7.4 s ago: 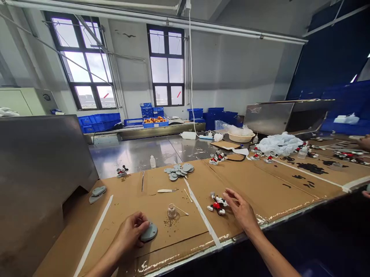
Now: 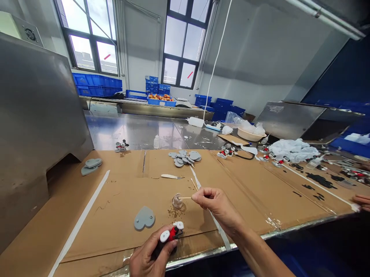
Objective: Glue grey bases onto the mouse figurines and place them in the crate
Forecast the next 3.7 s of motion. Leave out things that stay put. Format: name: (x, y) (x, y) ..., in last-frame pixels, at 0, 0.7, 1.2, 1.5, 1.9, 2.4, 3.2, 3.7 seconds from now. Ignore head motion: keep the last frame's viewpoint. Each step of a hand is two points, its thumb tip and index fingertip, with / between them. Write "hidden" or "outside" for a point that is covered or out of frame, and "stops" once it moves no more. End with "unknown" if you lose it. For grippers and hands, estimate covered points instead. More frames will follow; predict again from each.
wooden cotton swab: (190, 198) (182, 232) (188, 205) (191, 196) (190, 197) (182, 231) (190, 198) (190, 197)
right hand: (192, 196)/(197, 205) (181, 230)/(185, 239) (190, 203)/(192, 212) (192, 194)/(192, 200) (189, 196)/(193, 203) (181, 230)/(187, 236) (191, 195)/(193, 201) (192, 196)/(195, 202)

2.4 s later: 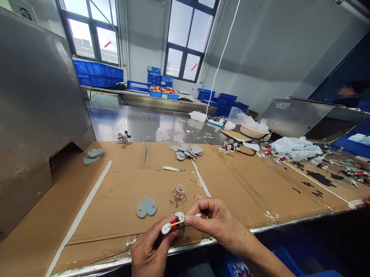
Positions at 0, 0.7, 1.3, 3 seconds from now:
wooden cotton swab: (185, 220) (192, 189) stops
right hand: (184, 219)/(189, 225) (193, 187)/(195, 193) (194, 188)/(197, 194) (194, 188)/(194, 193)

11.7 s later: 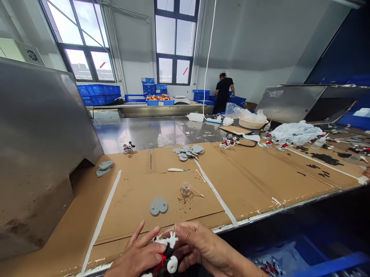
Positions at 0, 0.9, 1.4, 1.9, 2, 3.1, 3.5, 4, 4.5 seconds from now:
black, red and white mouse figurine: (164, 256) (156, 218) (151, 208) (161, 192) (162, 193) (162, 196) stops
right hand: (175, 226)/(167, 247) (161, 214)/(164, 204) (156, 206)/(160, 199) (164, 198)/(167, 196) (166, 199)/(168, 199) stops

